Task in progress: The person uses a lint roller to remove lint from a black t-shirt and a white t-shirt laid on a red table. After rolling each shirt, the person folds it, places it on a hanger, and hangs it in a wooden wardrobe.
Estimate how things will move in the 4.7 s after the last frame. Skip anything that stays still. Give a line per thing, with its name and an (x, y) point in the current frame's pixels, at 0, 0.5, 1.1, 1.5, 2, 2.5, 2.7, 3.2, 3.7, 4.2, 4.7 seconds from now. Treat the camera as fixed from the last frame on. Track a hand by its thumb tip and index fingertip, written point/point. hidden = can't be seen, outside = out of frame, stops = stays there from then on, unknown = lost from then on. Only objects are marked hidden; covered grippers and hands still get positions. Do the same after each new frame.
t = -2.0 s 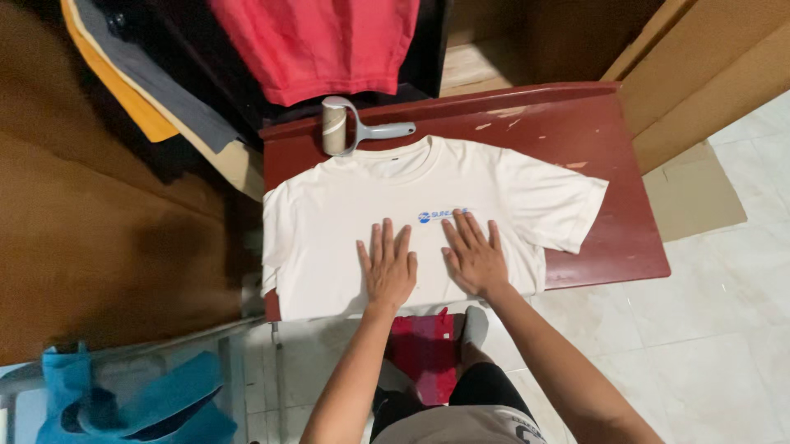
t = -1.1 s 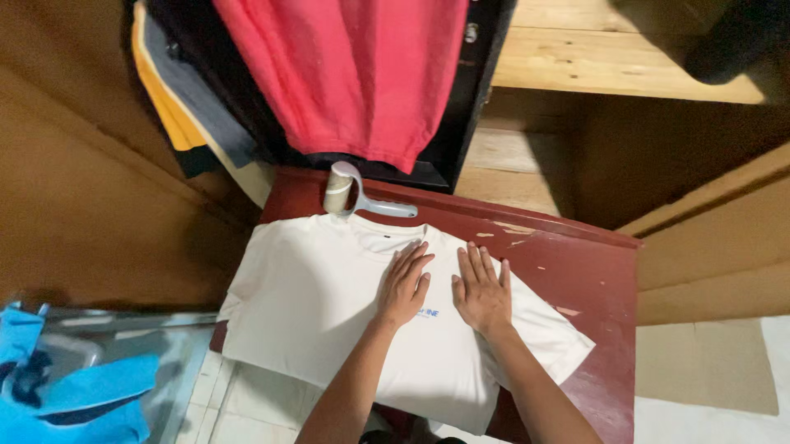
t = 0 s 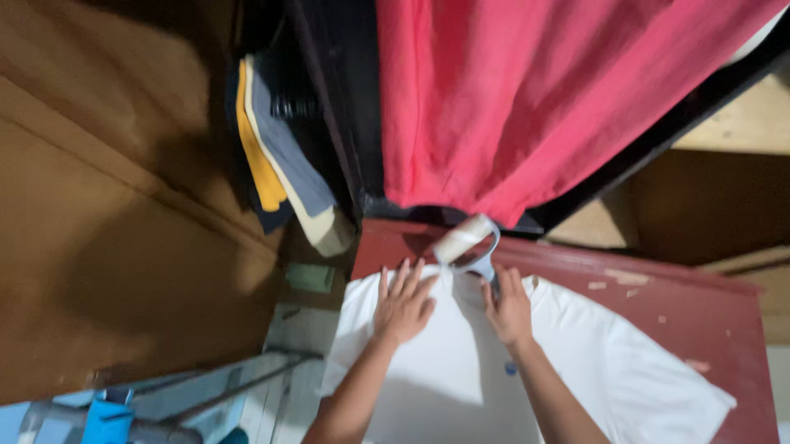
lint roller with grey handle: (473, 248) (424, 332) (413, 328) (417, 319) (437, 358) outside outside (406, 411) outside (450, 406) (462, 430)
left hand: (432, 302)/(433, 277) (371, 291)/(362, 285) (357, 292)/(351, 277) (380, 335)/(373, 304) (413, 406)/(406, 375) outside/(353, 431) (370, 425)/(351, 411) (372, 438)/(364, 441) (379, 418)/(377, 395) (402, 417)/(397, 380) (401, 407)/(394, 373)
right hand: (483, 283)/(493, 266) (437, 364)/(448, 347) (424, 359)/(435, 352) (425, 351)/(438, 344) (448, 391)/(459, 380) outside outside (420, 443)/(430, 434) outside (456, 433)/(461, 437) outside

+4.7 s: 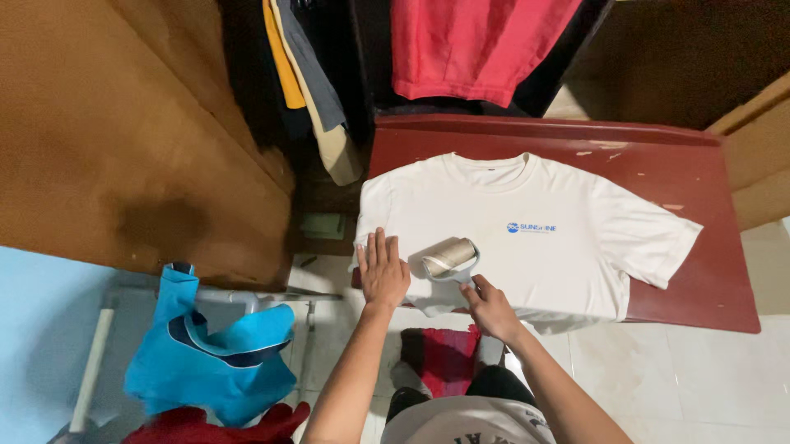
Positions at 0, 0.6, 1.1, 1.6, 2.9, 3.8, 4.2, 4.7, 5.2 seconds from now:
lint roller with grey handle: (452, 265) (435, 198) (440, 210) (404, 167) (370, 182) (426, 194) (415, 170) (459, 221) (448, 207)
left hand: (400, 263)/(391, 236) (406, 226)/(391, 203) (402, 225)/(387, 202) (381, 211)/(376, 198) (337, 187)/(332, 192) (393, 194)/(389, 170) (392, 194)/(383, 172) (400, 201)/(386, 177) (413, 263)/(397, 242)
right hand: (465, 284)/(469, 287) (447, 216)/(454, 218) (454, 229)/(461, 229) (410, 183)/(419, 186) (376, 199)/(387, 200) (432, 210)/(439, 220) (422, 186)/(431, 192) (476, 241)/(481, 239) (464, 228)/(469, 226)

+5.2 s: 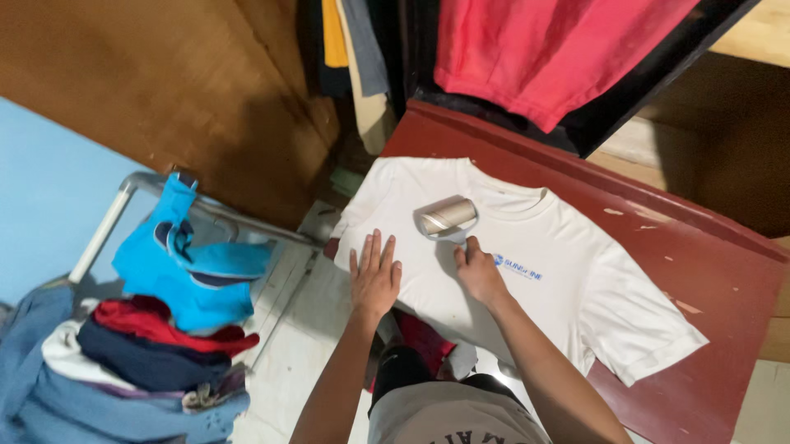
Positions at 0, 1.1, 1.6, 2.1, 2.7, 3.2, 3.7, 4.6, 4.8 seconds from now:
lint roller with grey handle: (451, 222) (423, 279) (402, 241) (382, 187) (366, 172) (383, 197) (391, 180) (449, 223) (431, 188)
left hand: (397, 264)/(390, 238) (364, 294)/(363, 269) (335, 234)/(335, 229) (338, 211)/(338, 204) (342, 207)/(342, 203) (351, 224)/(354, 211) (365, 208)/(359, 181) (412, 236)/(400, 209) (410, 234)/(397, 207)
right hand: (458, 248)/(466, 247) (431, 305)/(442, 301) (410, 262)/(420, 263) (388, 207)/(399, 211) (365, 189)/(380, 192) (381, 216)/(393, 224) (399, 200)/(410, 204) (460, 244)/(468, 242) (440, 209)/(448, 211)

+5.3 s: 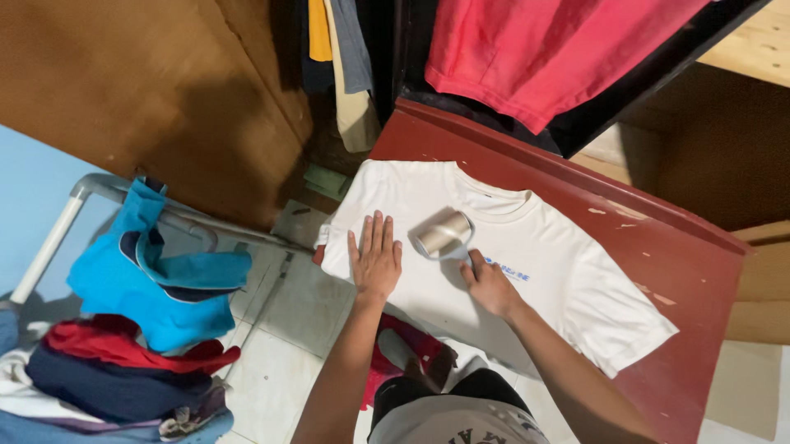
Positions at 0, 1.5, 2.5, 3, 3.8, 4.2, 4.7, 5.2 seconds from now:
lint roller with grey handle: (448, 239) (524, 247) (552, 226) (544, 258) (557, 228) (570, 286) (592, 271) (606, 300)
left hand: (400, 244)/(388, 219) (505, 296)/(493, 268) (507, 256)/(505, 226) (538, 291)/(538, 296) (552, 243)/(551, 253) (560, 299)/(562, 309) (590, 285)/(591, 293) (604, 316)/(602, 324)
right hand: (464, 265)/(471, 257) (539, 272)/(541, 267) (558, 251)/(560, 257) (553, 294)/(540, 290) (603, 296)/(609, 270) (630, 295)/(640, 275) (653, 320)/(652, 301) (664, 337)/(661, 321)

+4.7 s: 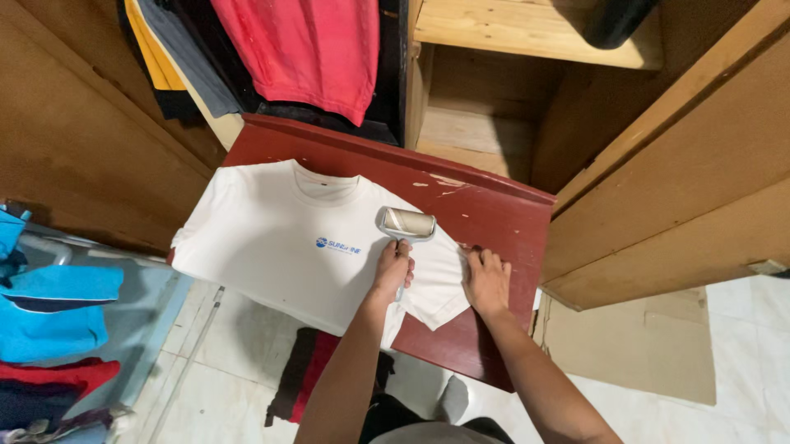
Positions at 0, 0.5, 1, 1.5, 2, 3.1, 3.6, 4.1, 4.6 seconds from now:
lint roller with grey handle: (406, 229) (418, 253) (414, 266) (420, 256) (420, 294) (429, 254) (420, 297) (439, 235) (425, 270)
left hand: (405, 242)/(411, 251) (415, 267)/(420, 277) (413, 285)/(416, 293) (420, 270)/(425, 278) (417, 309)/(424, 317) (429, 266)/(433, 276) (416, 315)/(421, 325) (436, 246)/(440, 255) (420, 284)/(421, 293)
right hand: (468, 268)/(466, 250) (476, 281)/(469, 266) (464, 289)/(470, 265) (455, 296)/(463, 267) (443, 318)/(475, 264) (442, 319)/(474, 265) (443, 319)/(474, 264) (446, 322)/(476, 267) (442, 322)/(482, 271)

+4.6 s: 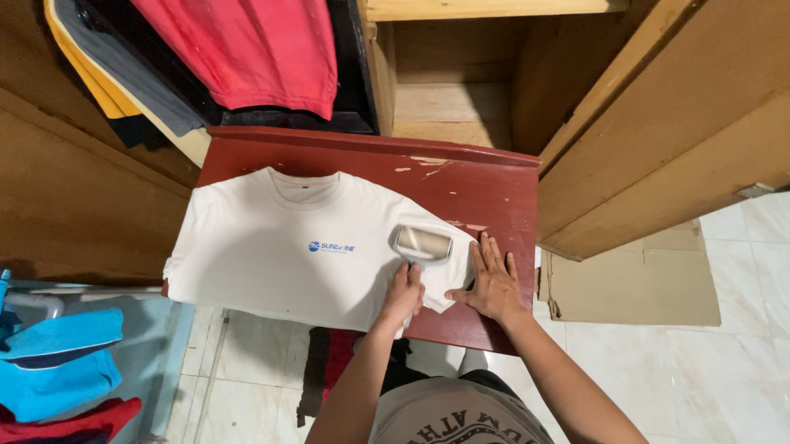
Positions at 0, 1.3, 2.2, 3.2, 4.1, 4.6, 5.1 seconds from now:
lint roller with grey handle: (421, 250) (317, 152) (295, 131) (276, 165) (227, 128) (262, 113) (262, 113)
left hand: (418, 266)/(421, 275) (276, 197)/(276, 186) (207, 180)/(208, 169) (128, 119)/(135, 115) (116, 105)/(124, 99) outside outside
right hand: (447, 299)/(478, 241) (318, 174)/(314, 157) (291, 138)/(289, 111) (235, 136)/(231, 114) (181, 109)/(191, 77) (48, 12)/outside outside

